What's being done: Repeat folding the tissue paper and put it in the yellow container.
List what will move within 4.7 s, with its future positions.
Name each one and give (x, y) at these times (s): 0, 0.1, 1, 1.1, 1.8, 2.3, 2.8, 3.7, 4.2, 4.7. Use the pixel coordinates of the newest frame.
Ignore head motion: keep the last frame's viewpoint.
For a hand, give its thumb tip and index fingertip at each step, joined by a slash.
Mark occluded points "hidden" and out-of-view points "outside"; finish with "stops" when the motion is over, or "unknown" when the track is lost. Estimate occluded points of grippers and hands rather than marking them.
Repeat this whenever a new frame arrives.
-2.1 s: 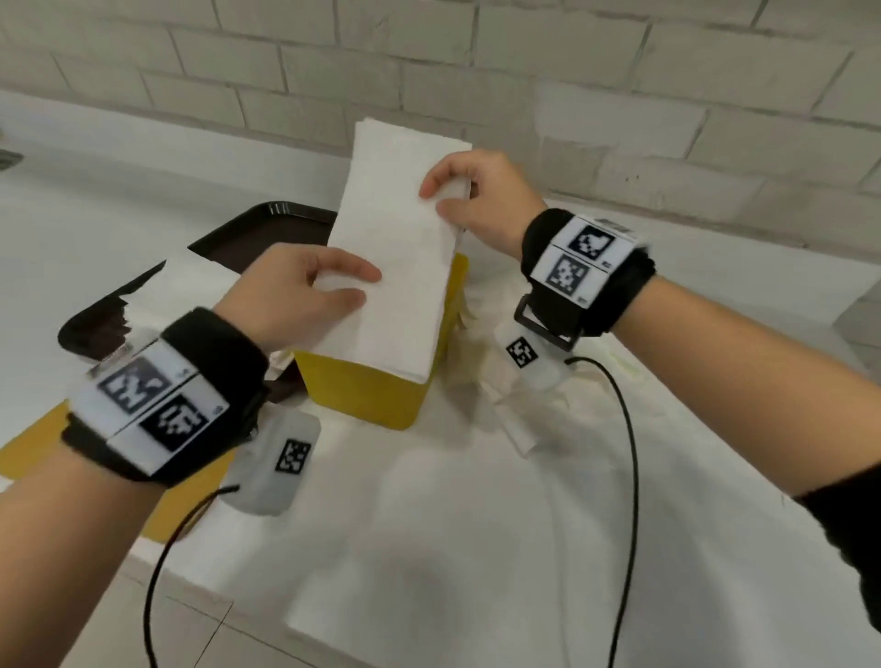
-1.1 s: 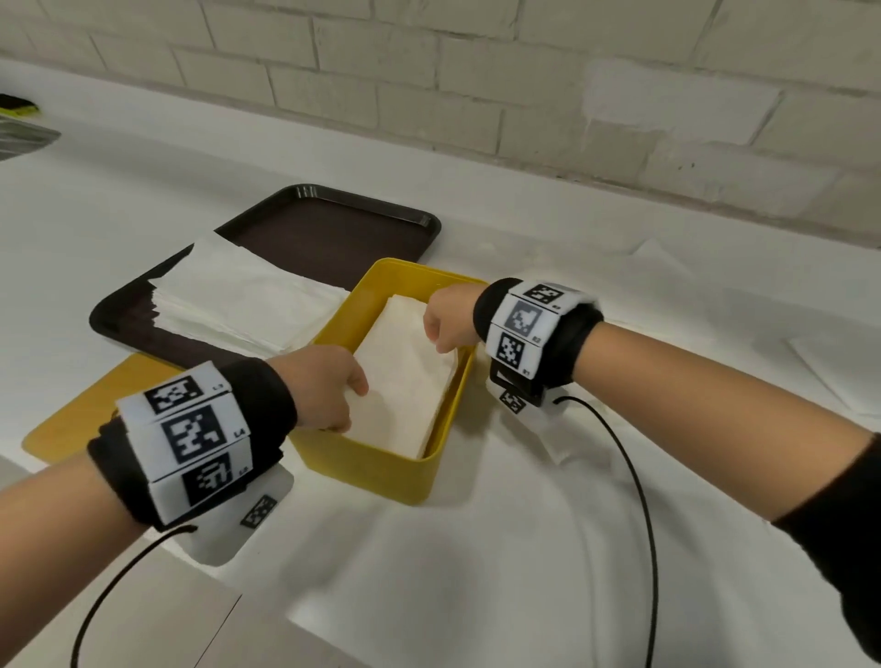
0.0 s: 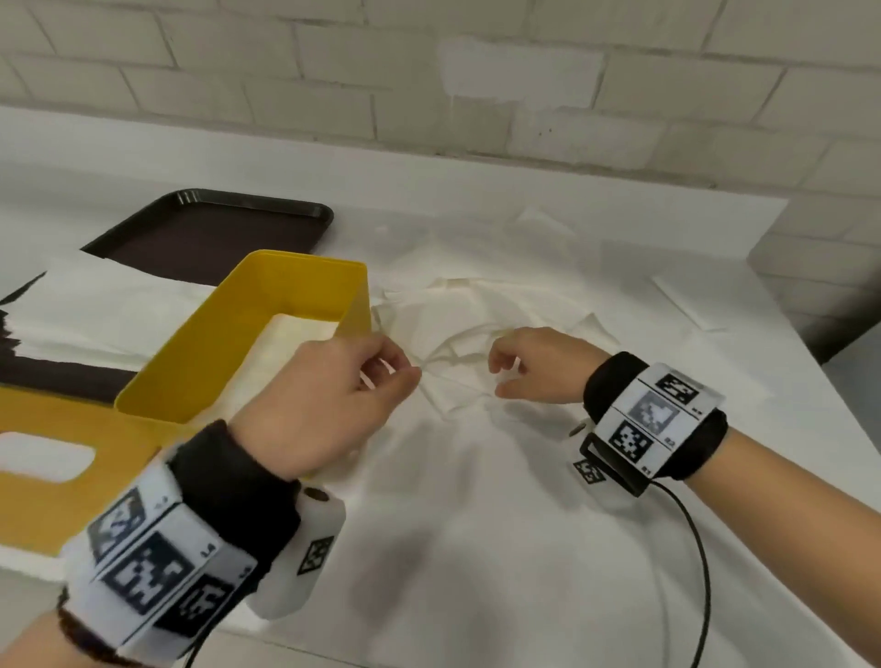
stack of white folded tissues: (447, 379) (447, 379) (468, 373) (488, 358) (550, 271) (548, 258) (531, 370) (426, 368) (457, 382) (494, 355)
white tissue sheet: hidden hidden hidden hidden hidden hidden hidden (470, 264) (561, 199) (514, 312)
left hand: (427, 359)/(420, 369) (457, 391)/(439, 377) (449, 364)/(451, 373) (463, 333)/(468, 343) (552, 328)/(498, 246) (492, 315)/(474, 285) (552, 353)/(528, 327) (386, 329)/(412, 314) (397, 333)/(405, 263) (478, 275)/(498, 248)
right hand: (492, 390)/(491, 373) (489, 413)/(485, 377) (461, 391)/(462, 366) (472, 359)/(477, 359) (536, 251)/(542, 249) (607, 178)/(603, 176) (488, 291)/(502, 281) (461, 270)/(458, 279) (602, 149)/(586, 149) (544, 216)/(531, 237)

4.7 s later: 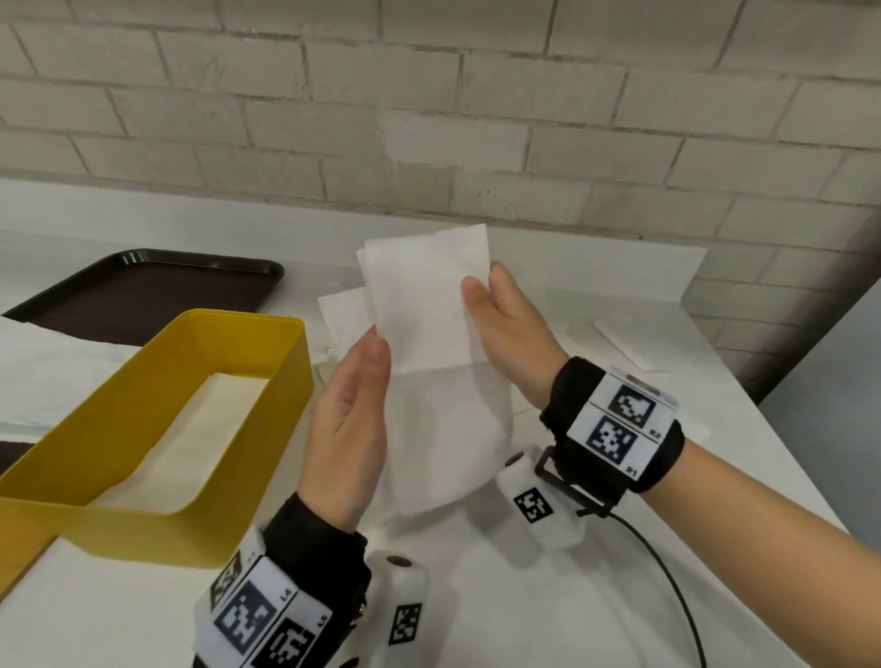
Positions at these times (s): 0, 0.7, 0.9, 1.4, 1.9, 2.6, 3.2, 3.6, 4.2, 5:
stack of white folded tissues: (392, 413) (357, 402) (353, 409) (362, 403) (388, 397) (352, 415) (357, 432) (366, 420) (364, 399) (370, 430)
white tissue sheet: hidden (432, 302) (418, 306) (426, 252) (428, 369) hidden hidden hidden hidden hidden
white tissue sheet: hidden hidden hidden hidden hidden (460, 376) (462, 362) (488, 304) (471, 371) hidden
left hand: (385, 331)/(412, 304) (330, 380)/(291, 324) (323, 387)/(281, 322) (322, 378)/(285, 304) (368, 361)/(319, 305) (322, 395)/(306, 348) (320, 405)/(315, 366) (325, 388)/(334, 348) (352, 364)/(373, 325) (322, 392)/(339, 354)
right hand: (464, 271)/(458, 290) (453, 332)/(464, 309) (432, 324)/(442, 305) (446, 237)/(442, 234) (445, 286)/(423, 288) (447, 396)/(459, 363) (472, 348)/(460, 357) (493, 249)/(505, 261) (498, 222)/(493, 221) (387, 408)/(391, 367)

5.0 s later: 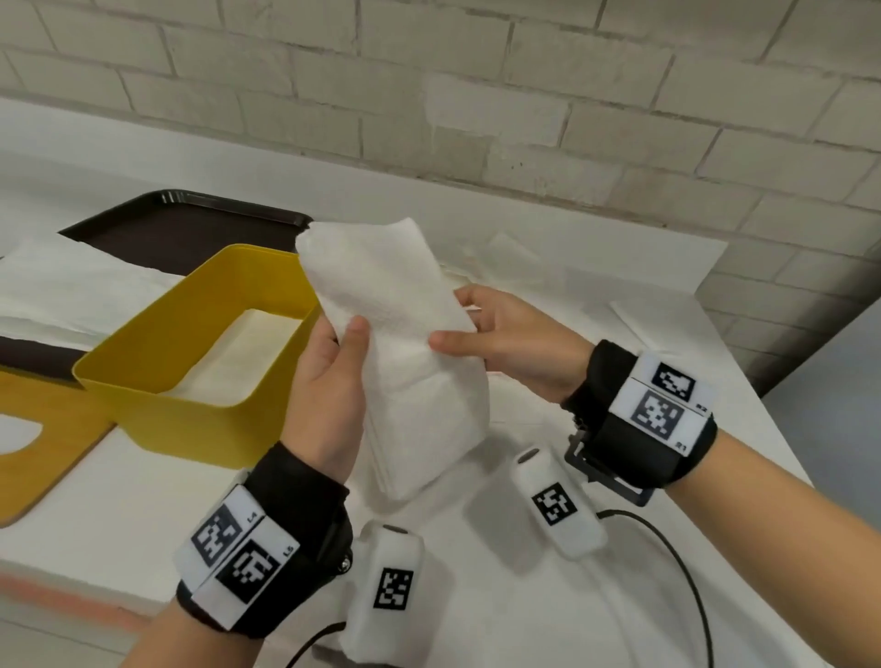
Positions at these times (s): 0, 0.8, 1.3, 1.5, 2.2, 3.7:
stack of white folded tissues: (406, 355) (380, 449) (376, 439) (374, 437) (381, 436) (365, 425)
left hand: (369, 313)/(386, 283) (346, 438)/(338, 401) (346, 442)/(350, 395) (343, 440)/(348, 391) (350, 437)/(356, 405) (367, 439)/(377, 394)
right hand: (424, 337)/(427, 306) (424, 431)/(405, 406) (429, 425)/(407, 407) (410, 420)/(405, 401) (418, 424)/(378, 409) (384, 438)/(347, 392)

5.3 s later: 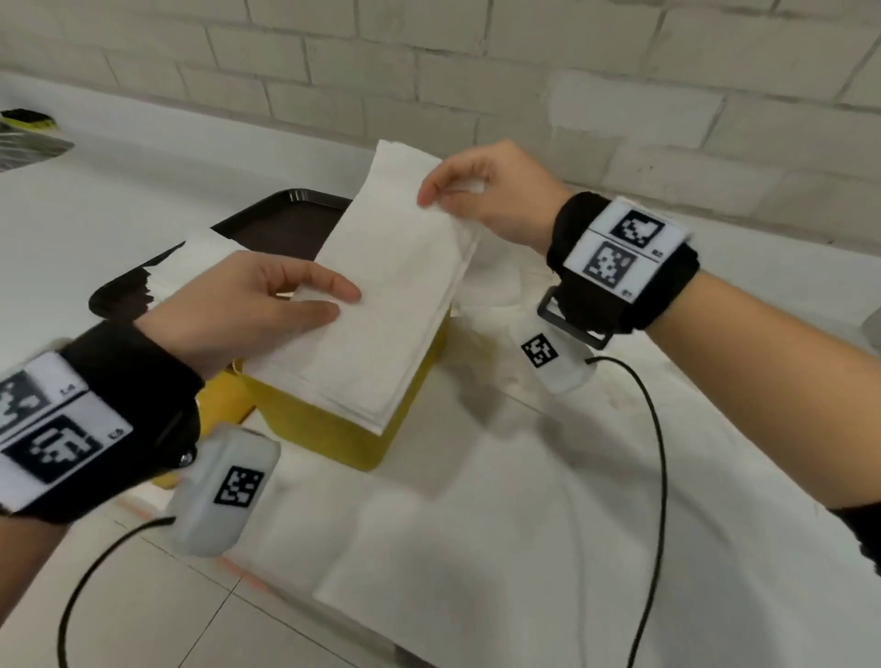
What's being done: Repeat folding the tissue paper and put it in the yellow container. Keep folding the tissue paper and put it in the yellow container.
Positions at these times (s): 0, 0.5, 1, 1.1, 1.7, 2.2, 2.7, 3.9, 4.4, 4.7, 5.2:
stack of white folded tissues: (385, 282) (369, 350) (365, 360) stops
stack of white folded tissues: (532, 339) (532, 339) (532, 339) (532, 339) (532, 339) (532, 339) (568, 327) (517, 297) (509, 323) (525, 352) (541, 318)
white tissue sheet: hidden hidden hidden hidden hidden hidden hidden (566, 353) (575, 342) (627, 263) (725, 347)
left hand: (355, 315)/(364, 304) (328, 398)/(339, 363) (324, 393)/(329, 382) (328, 396)/(326, 383) (391, 290)/(389, 322) (540, 362)/(516, 331) (544, 314)/(540, 306) (504, 283)/(523, 276) (489, 292)/(486, 264) (496, 307)/(466, 228) (519, 314)/(562, 276)
right hand: (438, 197)/(416, 201) (407, 310)/(387, 304) (396, 332)/(384, 300) (394, 343)/(383, 315) (538, 300)/(532, 302) (562, 366)/(565, 318) (585, 291)/(584, 296) (562, 386)/(557, 337) (559, 317)/(550, 326) (673, 222)/(655, 248) (750, 297)/(741, 314)

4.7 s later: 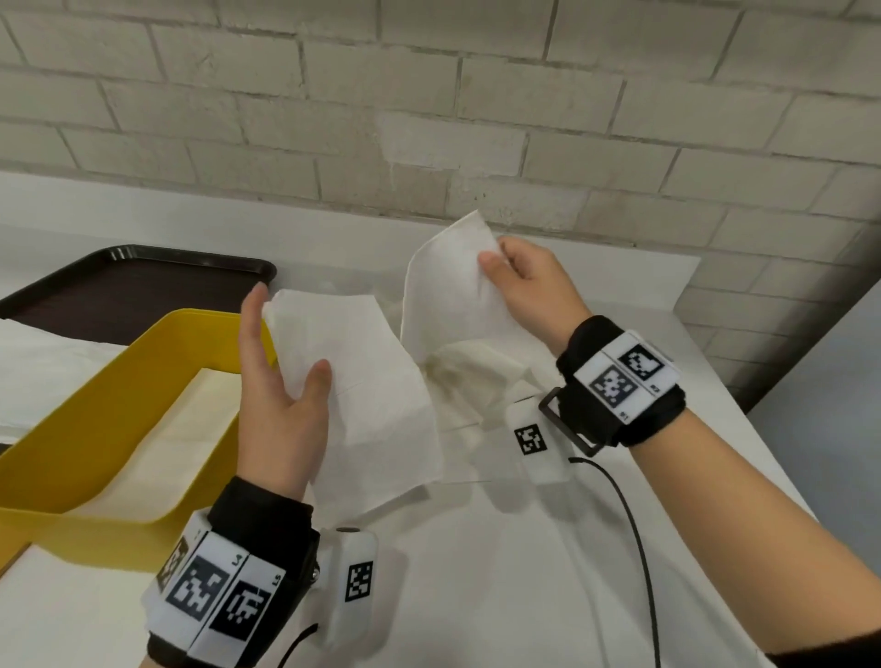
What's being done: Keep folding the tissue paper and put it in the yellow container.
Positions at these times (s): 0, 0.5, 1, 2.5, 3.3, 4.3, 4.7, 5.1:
stack of white folded tissues: (361, 399) (366, 363) (410, 413) (390, 407) (395, 391) (415, 379) (401, 376) (392, 404)
white tissue sheet: (452, 292) (489, 379) (446, 408) hidden hidden hidden hidden hidden
white tissue sheet: hidden hidden hidden (502, 368) (494, 246) (413, 370) hidden hidden
left hand: (321, 358)/(268, 281) (346, 361)/(371, 318) (404, 359)/(445, 334) (364, 377)/(375, 330) (364, 375)/(383, 318) (382, 349)/(391, 313) (360, 340)/(288, 284) (351, 365)/(366, 344)
right hand: (480, 250)/(474, 274) (495, 328)/(496, 344) (426, 311)/(434, 320) (493, 360)/(505, 331) (522, 210)/(506, 196) (432, 307)/(432, 296) (414, 364)/(406, 329) (452, 367)/(458, 377)

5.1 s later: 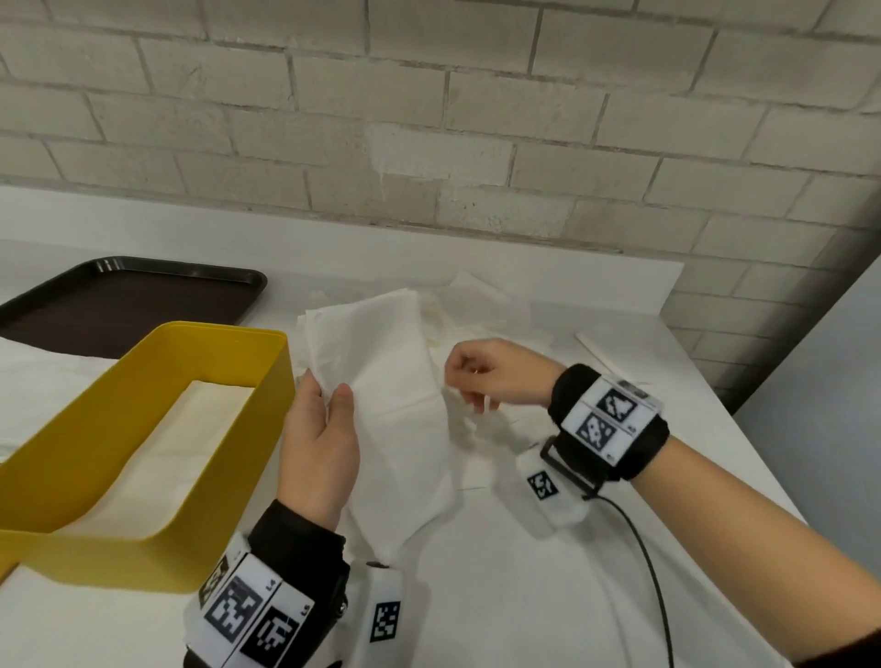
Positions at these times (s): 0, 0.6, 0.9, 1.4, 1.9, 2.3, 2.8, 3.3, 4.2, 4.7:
stack of white folded tissues: (385, 413) (377, 412) (370, 407) (392, 409) (418, 447) (421, 450) (437, 438) (391, 399) (357, 512) (363, 525)
white tissue sheet: (479, 303) (479, 303) (462, 290) (469, 288) (413, 373) (428, 344) (439, 406) hidden hidden hidden
left hand: (345, 376)/(360, 355) (338, 376)/(344, 342) (330, 372)/(329, 337) (355, 352)/(380, 333) (379, 362)/(405, 364) (362, 358)/(406, 352) (387, 359)/(433, 345) (361, 363)/(291, 292) (328, 514)/(325, 471) (319, 507)/(311, 464)
right hand: (445, 375)/(451, 385) (454, 330)/(457, 304) (458, 288)/(458, 297) (487, 245)/(481, 208) (451, 310)/(444, 310) (490, 273)/(481, 286) (481, 263)/(475, 275) (413, 374)/(405, 354) (397, 483)/(366, 466) (399, 496)/(382, 459)

